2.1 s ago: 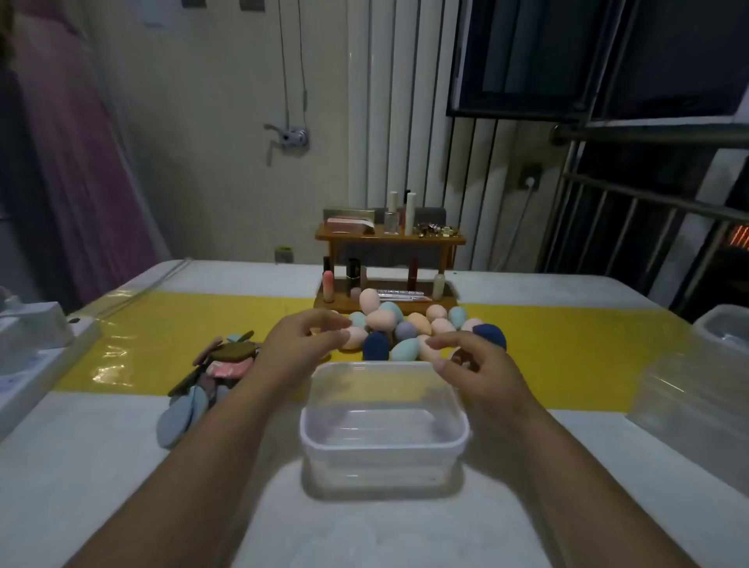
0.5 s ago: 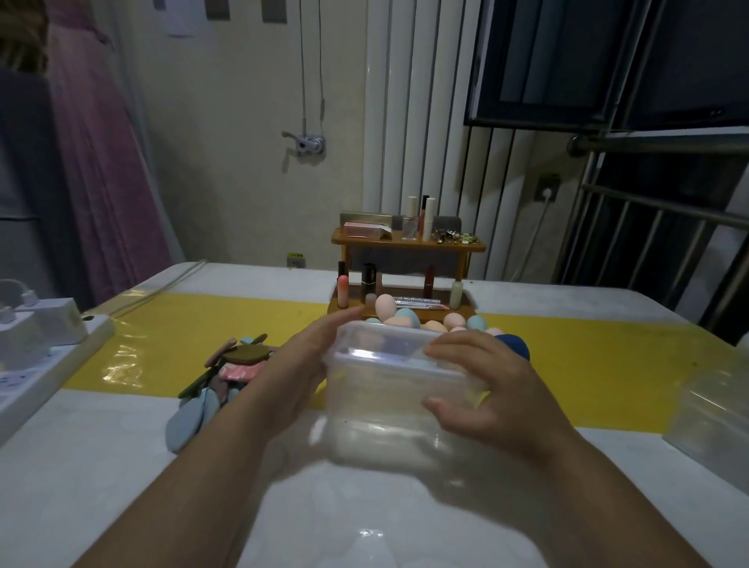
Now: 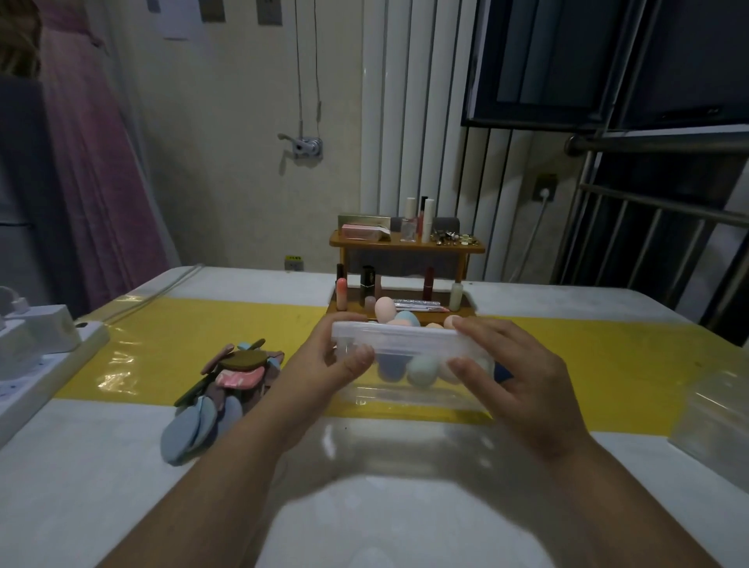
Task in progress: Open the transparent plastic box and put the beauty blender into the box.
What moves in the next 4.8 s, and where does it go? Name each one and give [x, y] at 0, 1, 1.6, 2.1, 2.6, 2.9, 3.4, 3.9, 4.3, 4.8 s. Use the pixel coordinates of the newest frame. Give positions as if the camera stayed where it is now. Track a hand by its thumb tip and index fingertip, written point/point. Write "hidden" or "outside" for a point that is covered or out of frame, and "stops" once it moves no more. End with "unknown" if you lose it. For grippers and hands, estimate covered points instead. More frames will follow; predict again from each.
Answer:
transparent plastic box with hinged lid: [410, 369] [394, 366] [387, 369] [388, 366] [407, 385] [405, 392] [399, 392] stops
navy blue beauty blender: hidden hidden hidden hidden hidden hidden hidden hidden [508, 375] [512, 354]
left hand: [375, 354]/[373, 318] [358, 316]/[386, 308] [357, 321]/[388, 318] [367, 316]/[383, 308] [339, 365]/[357, 340] [340, 388]/[370, 334] [348, 372]/[357, 327] stops
right hand: [456, 355]/[452, 320] [399, 363]/[412, 327] [401, 358]/[411, 328] [415, 352]/[421, 333] [487, 324]/[503, 311] [470, 341]/[484, 346] [449, 365]/[451, 335] [490, 362]/[482, 337] [508, 383]/[520, 348] [509, 365]/[516, 345]

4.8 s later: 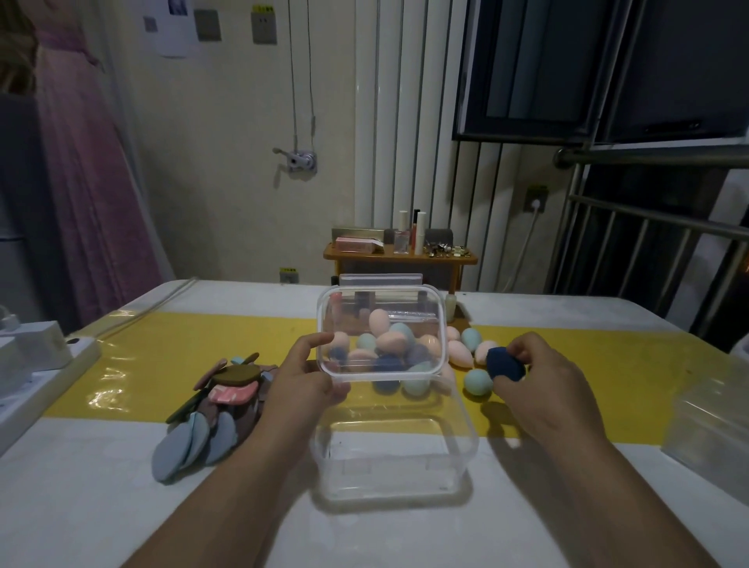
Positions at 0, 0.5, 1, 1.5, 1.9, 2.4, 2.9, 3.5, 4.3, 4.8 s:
navy blue beauty blender: [503, 364] [400, 355] [361, 396] [345, 412] [340, 415] stops
pale pink teardrop beauty blender: [510, 381] [510, 381] [510, 381] [510, 381] [510, 381] [510, 381] [501, 379] [494, 377] [386, 389] [372, 410]
left hand: [340, 388]/[343, 339] [335, 383]/[345, 335] [324, 381]/[342, 335] [324, 379]/[343, 335] [326, 379]/[343, 337] [322, 377]/[339, 331] [325, 379]/[341, 332] stops
right hand: [501, 375]/[506, 355] [393, 358]/[411, 324] [365, 401]/[355, 362] [356, 412]/[352, 391] [359, 409]/[346, 399] [417, 359]/[412, 362] [503, 367]/[490, 349] [496, 377]/[500, 360] [390, 376]/[399, 364] [380, 393]/[388, 395]

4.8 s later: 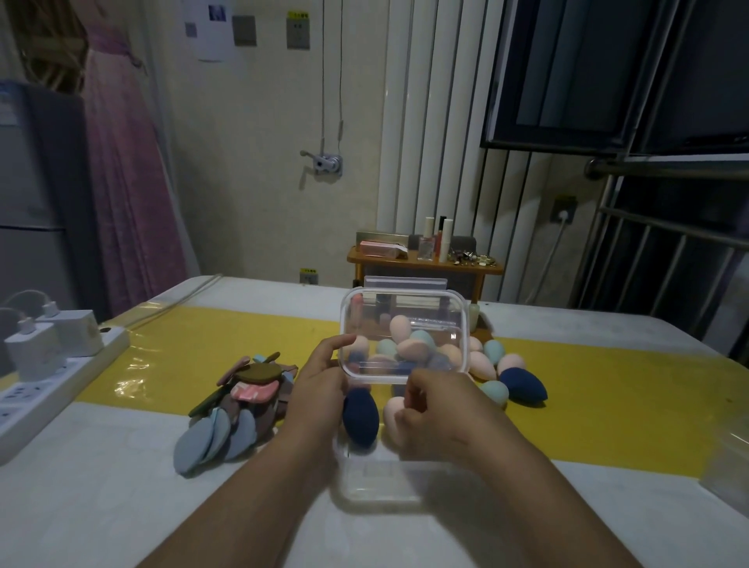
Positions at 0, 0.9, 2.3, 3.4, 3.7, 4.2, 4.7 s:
mint green beauty blender: [495, 394] [495, 394] [492, 396] [428, 420] stops
right hand: [403, 402]/[410, 405] [399, 406]/[396, 392] [498, 393]/[490, 374] [427, 396]/[435, 400] [423, 395]/[437, 407] [431, 412]/[435, 412] [436, 417]/[438, 411]

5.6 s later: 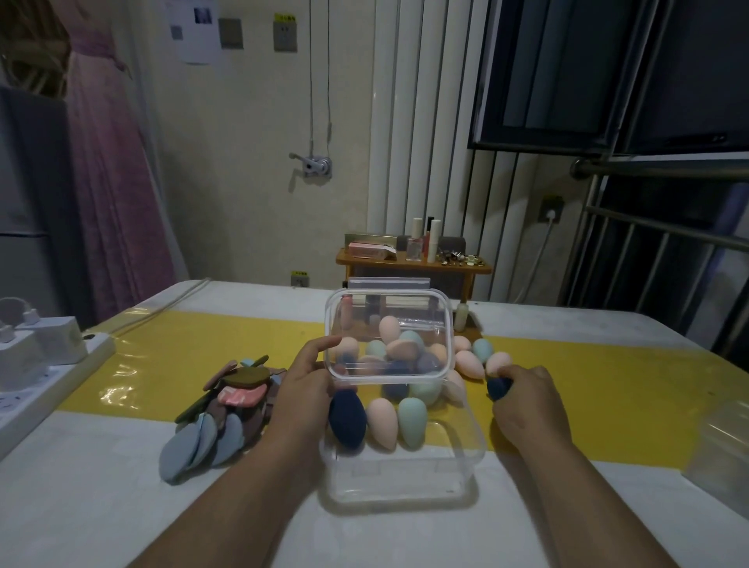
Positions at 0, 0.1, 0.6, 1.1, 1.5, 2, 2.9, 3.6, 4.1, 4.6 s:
navy blue beauty blender: [500, 388] [500, 390] [488, 346] [441, 416] [439, 426] [440, 429] [436, 430] [435, 415] stops
peach pink beauty blender: [453, 386] [453, 386] [453, 386] [453, 386] [453, 386] [453, 386] [453, 386] [453, 386] [465, 377] [444, 355]
right hand: [503, 394]/[501, 369] [501, 390]/[499, 375] [494, 335]/[500, 319] [446, 380]/[438, 382] [440, 397]/[431, 407] [448, 410]/[438, 396] [425, 409]/[429, 411] [449, 385]/[444, 364] [459, 374]/[475, 374] [440, 362]/[443, 340]

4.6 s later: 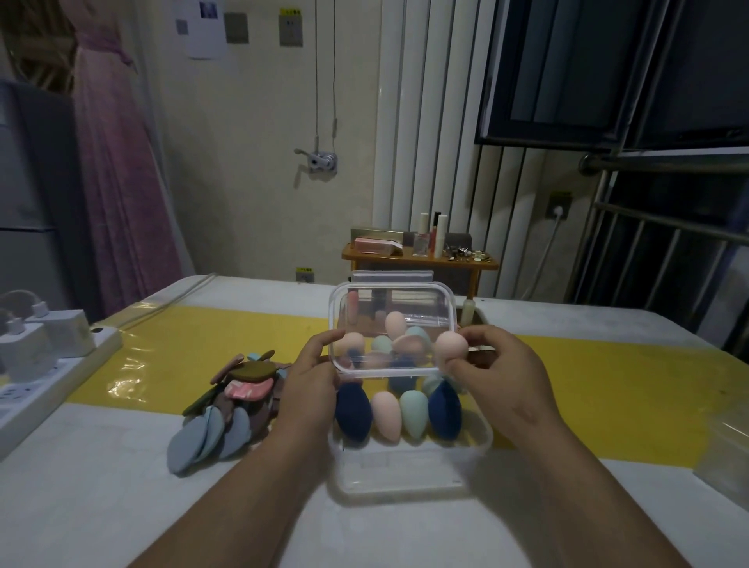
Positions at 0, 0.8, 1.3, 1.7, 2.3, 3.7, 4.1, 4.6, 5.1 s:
peach pink beauty blender: [451, 349] [361, 432] [355, 436] [355, 437] [349, 437] stops
lavender gourd-shaped beauty blender: hidden hidden hidden hidden hidden [458, 372] [481, 345] [400, 400] [385, 428]
right hand: [447, 356]/[449, 335] [370, 440]/[380, 422] [367, 434]/[361, 437] [370, 429]/[362, 432] [386, 406]/[375, 414] [453, 377]/[469, 376] [469, 346]/[479, 327] [406, 400]/[405, 370] [386, 437]/[393, 407]

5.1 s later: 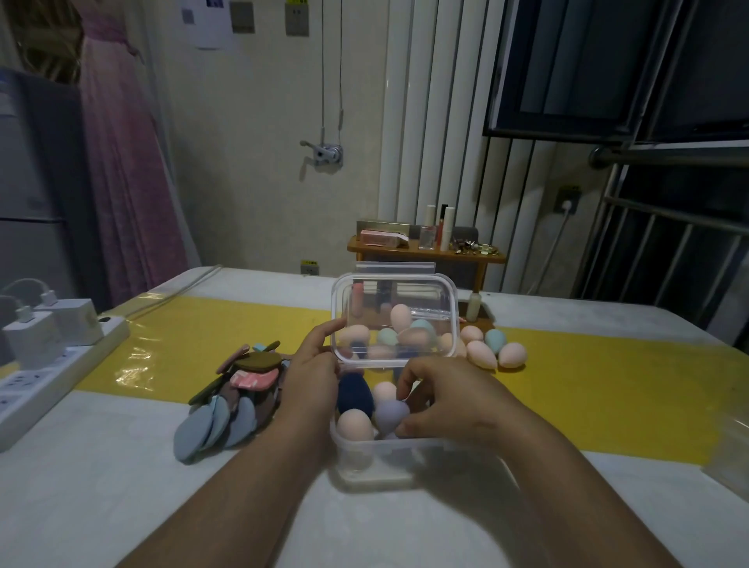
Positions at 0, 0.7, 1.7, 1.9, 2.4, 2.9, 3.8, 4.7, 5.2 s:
pale pink teardrop beauty blender: [481, 355] [481, 355] [481, 355] [481, 355] [475, 361] [487, 348] [426, 417] stops
right hand: [392, 428]/[399, 399] [391, 426]/[402, 416] [460, 344]/[459, 352] [490, 358]/[480, 339] [473, 383]/[478, 348] [480, 347]/[486, 336] [425, 401]/[435, 406] [433, 416]/[435, 410] [444, 377]/[442, 382]

